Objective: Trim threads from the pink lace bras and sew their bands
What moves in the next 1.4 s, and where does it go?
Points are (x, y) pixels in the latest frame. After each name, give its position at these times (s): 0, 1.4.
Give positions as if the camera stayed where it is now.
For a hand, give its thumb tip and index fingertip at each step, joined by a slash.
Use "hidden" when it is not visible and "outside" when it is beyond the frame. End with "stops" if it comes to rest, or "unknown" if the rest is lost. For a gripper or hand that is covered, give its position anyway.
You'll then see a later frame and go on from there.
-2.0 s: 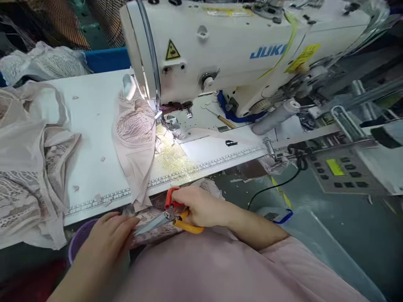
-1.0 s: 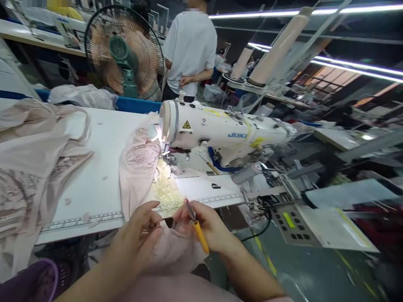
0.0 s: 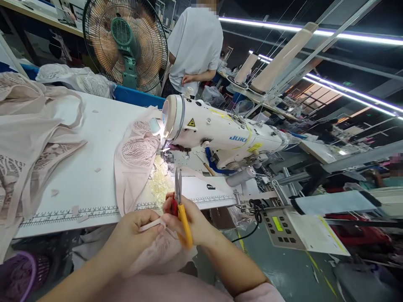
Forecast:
scissors with orange and red handles: (179, 206) (177, 229)
pink lace bra: (161, 252) (144, 249)
left hand: (164, 223)/(157, 235) (152, 224)/(142, 232)
right hand: (164, 221)/(168, 213) (165, 244)/(179, 239)

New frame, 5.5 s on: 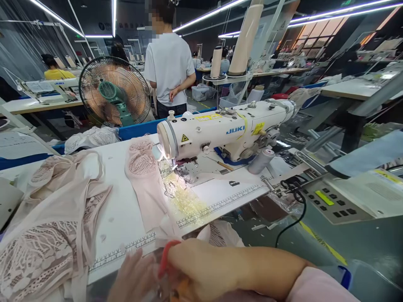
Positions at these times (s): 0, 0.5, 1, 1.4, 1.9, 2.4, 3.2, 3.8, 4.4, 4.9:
scissors with orange and red handles: (166, 281) (175, 250) (156, 269) (156, 237) (157, 233) (160, 232) (192, 261) (189, 263) (187, 258) (233, 234)
pink lace bra: hidden hidden (176, 294) (183, 271) (184, 269) (185, 271) (173, 276) (176, 274) (192, 274) (198, 264)
right hand: (183, 296)/(173, 283) (192, 255)/(186, 251) (174, 274)/(171, 263) (176, 244)/(177, 236) (174, 242)/(177, 233) (175, 246)/(176, 235) (197, 298)/(207, 279) (195, 298)/(207, 284) (192, 281)/(200, 262) (223, 238)/(236, 237)

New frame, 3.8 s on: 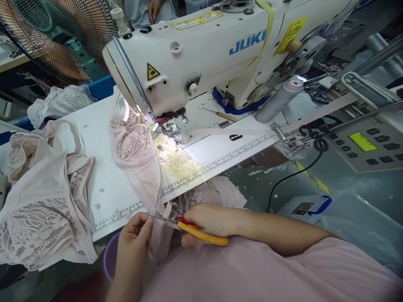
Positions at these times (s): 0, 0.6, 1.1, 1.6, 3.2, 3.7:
scissors with orange and red handles: (178, 223) (173, 223) (224, 198) (179, 229) (188, 220) (212, 225)
pink lace bra: (165, 235) (180, 233) (185, 226) (171, 244) (163, 242) (171, 238)
left hand: (153, 215)/(149, 226) (174, 231)/(176, 234) (152, 234)/(155, 232) (170, 233)/(174, 237) (137, 238)/(134, 235) (143, 221)/(137, 203)
right hand: (182, 253)/(197, 237) (179, 241)/(187, 225) (212, 204)/(226, 201) (192, 230)/(197, 226) (199, 229)/(199, 223) (207, 238)/(214, 224)

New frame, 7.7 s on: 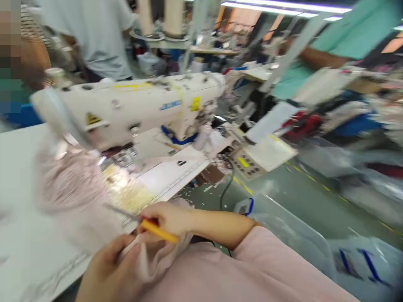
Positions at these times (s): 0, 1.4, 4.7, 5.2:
scissors with orange and red handles: (142, 221) (156, 248) (198, 234) (176, 226)
pink lace bra: (157, 256) (126, 293) outside (118, 297)
left hand: (141, 240)/(140, 248) (128, 255)/(124, 271) unknown
right hand: (137, 249)/(139, 237) (161, 268)/(169, 248) (185, 258)/(185, 245) (168, 236)/(171, 228)

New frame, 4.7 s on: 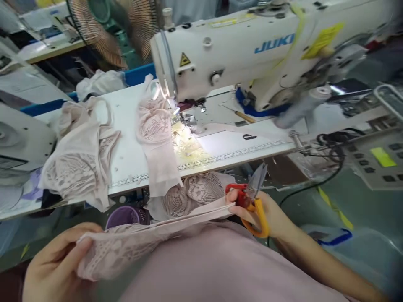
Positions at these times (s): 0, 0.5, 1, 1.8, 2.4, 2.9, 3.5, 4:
scissors with orange and red handles: (251, 200) (225, 184) (222, 175) (221, 173) (220, 186) (225, 181) (217, 183) (210, 191)
pink lace bra: (145, 239) (172, 200) (197, 191) (209, 188) (204, 188) (204, 186) (199, 190) (187, 205)
right hand: (228, 209)/(231, 202) (216, 188)/(219, 184) (216, 183)/(225, 180) (221, 185)/(225, 178) (223, 196)/(231, 193) (220, 192)/(238, 188) (216, 191)/(225, 187) (208, 197)/(223, 194)

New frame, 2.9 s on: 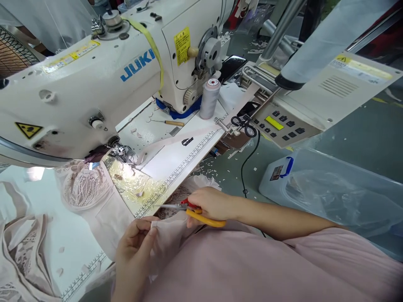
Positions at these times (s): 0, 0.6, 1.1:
scissors with orange and red handles: (188, 210) (178, 225) (176, 239)
pink lace bra: (167, 239) (162, 252) (157, 284)
left hand: (154, 225)/(153, 230) (156, 231)/(157, 232) (149, 260)/(153, 259)
right hand: (189, 224)/(201, 210) (182, 234)/(186, 228) (178, 246)/(187, 237)

